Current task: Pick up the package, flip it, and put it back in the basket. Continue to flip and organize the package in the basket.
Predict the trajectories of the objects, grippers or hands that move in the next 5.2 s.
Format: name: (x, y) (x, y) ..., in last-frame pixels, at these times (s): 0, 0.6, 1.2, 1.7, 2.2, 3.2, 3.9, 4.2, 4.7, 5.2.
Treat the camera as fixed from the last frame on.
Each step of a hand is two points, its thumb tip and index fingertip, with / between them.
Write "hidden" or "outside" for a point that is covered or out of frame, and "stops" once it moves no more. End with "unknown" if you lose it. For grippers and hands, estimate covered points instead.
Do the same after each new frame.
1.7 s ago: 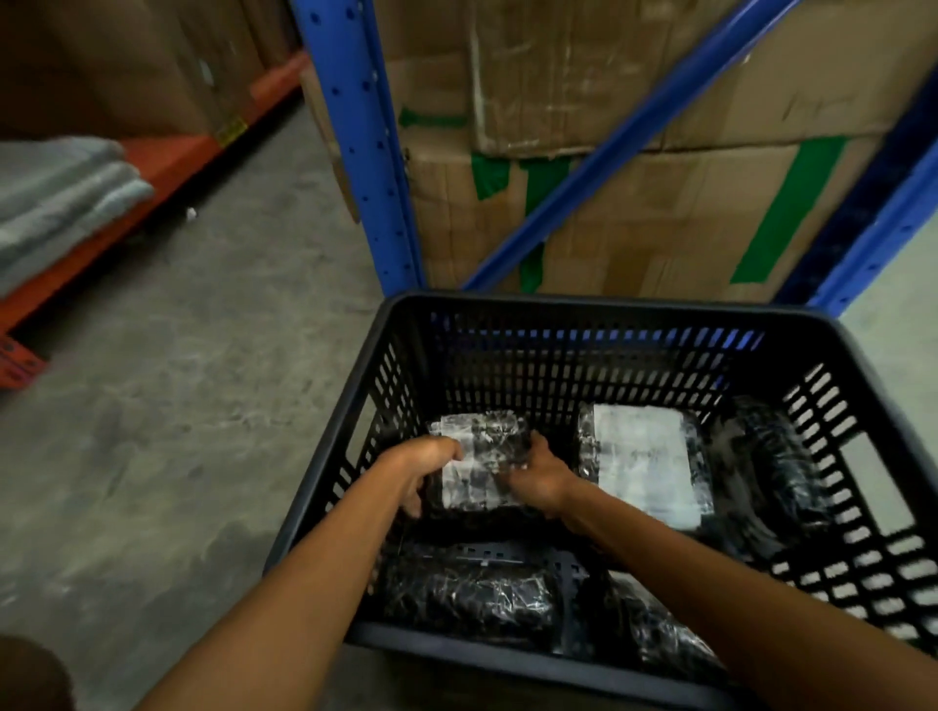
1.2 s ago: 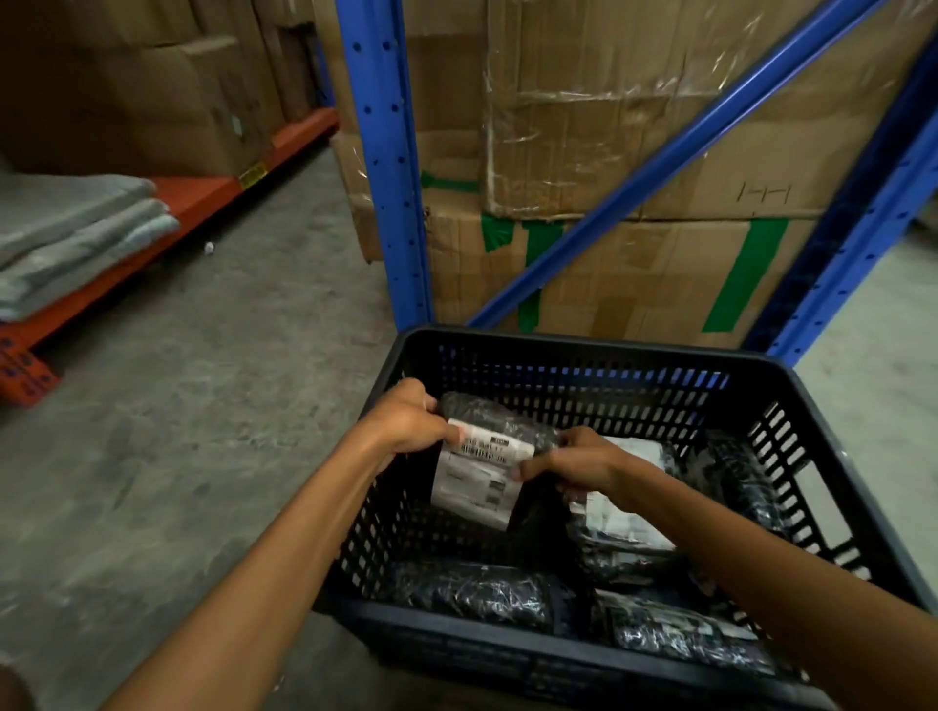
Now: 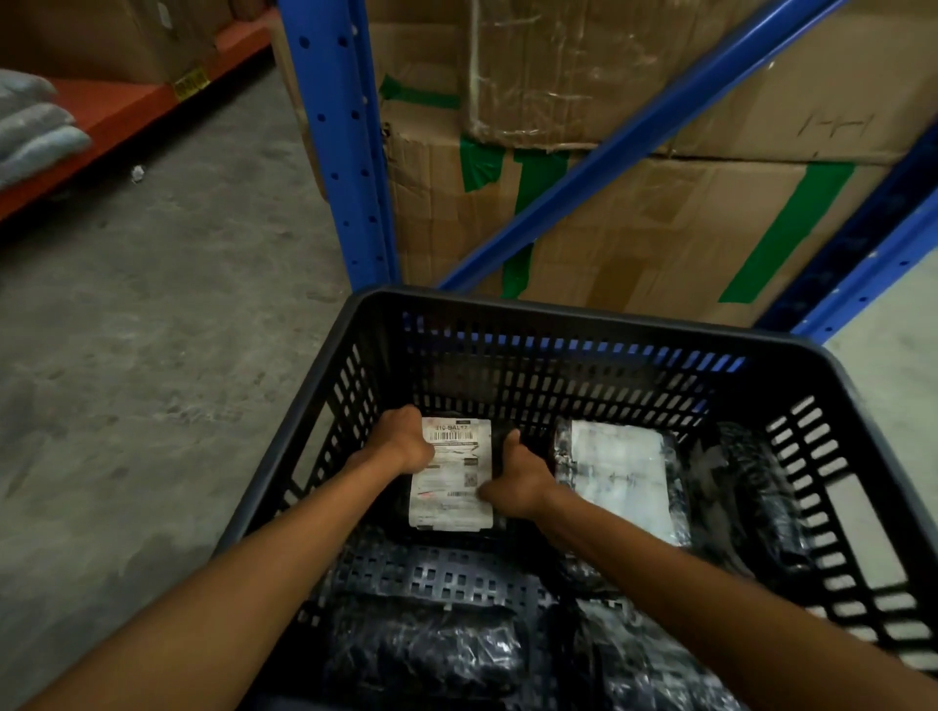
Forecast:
black plastic-wrapped package with white label: (620, 481) (612, 490) (612, 459) (605, 447) (468, 479) (426, 538) (426, 538) hidden hidden hidden
black plastic-wrapped package with white label: (425, 648) (425, 648) (425, 648) (425, 648) (425, 648) (425, 648) (491, 576) (506, 512) (448, 441) (456, 454)
left hand: (426, 448)/(424, 433) (565, 540)/(580, 433) (575, 512)/(580, 432) (532, 357)/(543, 394) (410, 453)/(411, 448) (376, 634)/(408, 557) (436, 506)/(425, 521) (461, 495)/(453, 467) (412, 414)/(394, 379) (466, 417)/(443, 338)
right hand: (479, 488)/(519, 423) (669, 578)/(651, 458) (668, 515)/(644, 435) (671, 353)/(641, 386) (496, 483)/(516, 438) (565, 650)/(489, 535) (566, 553)/(531, 492) (569, 457)/(553, 470) (478, 427)/(483, 419) (540, 430)/(560, 378)

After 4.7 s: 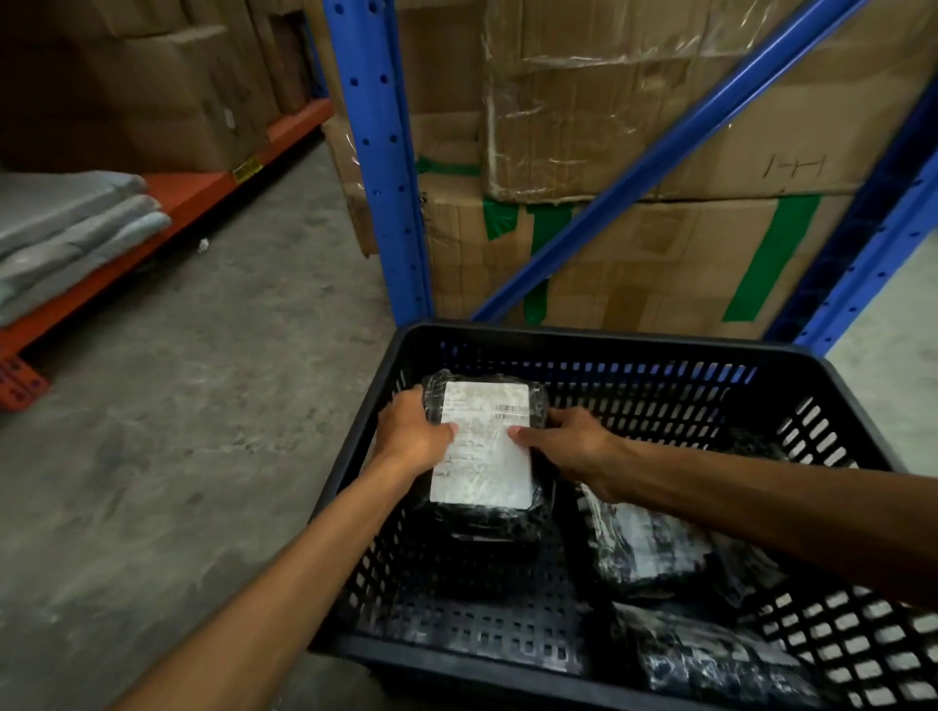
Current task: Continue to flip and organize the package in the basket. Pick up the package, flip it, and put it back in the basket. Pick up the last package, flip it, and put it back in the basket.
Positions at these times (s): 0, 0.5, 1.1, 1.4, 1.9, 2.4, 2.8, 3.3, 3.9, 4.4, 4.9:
black plastic-wrapped package with white label: (648, 542) (648, 542) (652, 490) (658, 487) (741, 464) (700, 507) (651, 487) (695, 537) stops
black plastic-wrapped package with white label: (711, 658) (711, 658) (711, 658) (711, 658) (711, 658) (711, 658) (711, 658) (711, 658) (704, 641) (662, 476) (630, 478)
left hand: (453, 427)/(436, 399) (500, 427)/(476, 361) (598, 575)/(591, 487) (583, 556)/(592, 476) (631, 399)/(622, 418) (632, 495)/(595, 465) (595, 504)/(553, 458) (606, 605)/(637, 542) (607, 621)/(633, 620) (590, 408)/(597, 445) (585, 478)/(562, 444)
right hand: (511, 436)/(515, 431) (566, 438)/(582, 394) (663, 549)/(659, 492) (658, 537)/(648, 481) (706, 393)/(689, 405) (662, 475)/(680, 469) (645, 500)/(677, 466) (760, 600)/(676, 540) (826, 694)/(748, 649) (715, 410)/(685, 451) (633, 484)/(643, 476)

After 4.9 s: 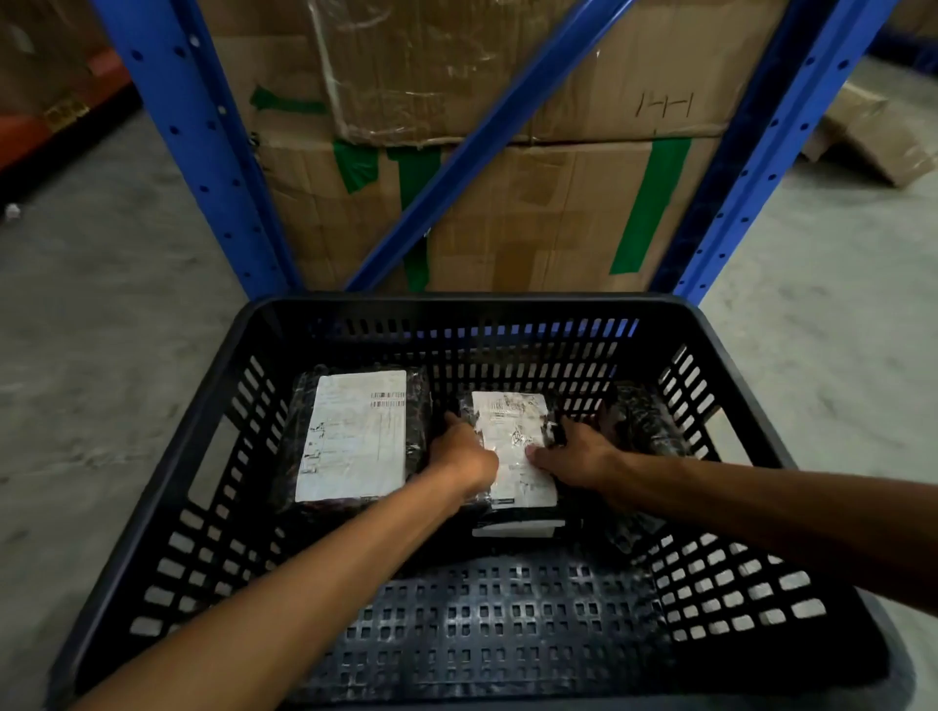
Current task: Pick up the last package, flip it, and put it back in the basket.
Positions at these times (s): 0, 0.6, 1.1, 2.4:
black plastic-wrapped package with white label: (511, 453) (519, 467) (563, 503) (563, 503)
black plastic-wrapped package with white label: (645, 447) (645, 447) (650, 465) (561, 418)
left hand: (478, 451)/(456, 417) (505, 460)/(473, 406) (651, 583)/(613, 551) (494, 377)/(493, 376)
right hand: (526, 451)/(538, 441) (564, 455)/(563, 439) (657, 478)/(613, 457) (569, 390)/(585, 394)

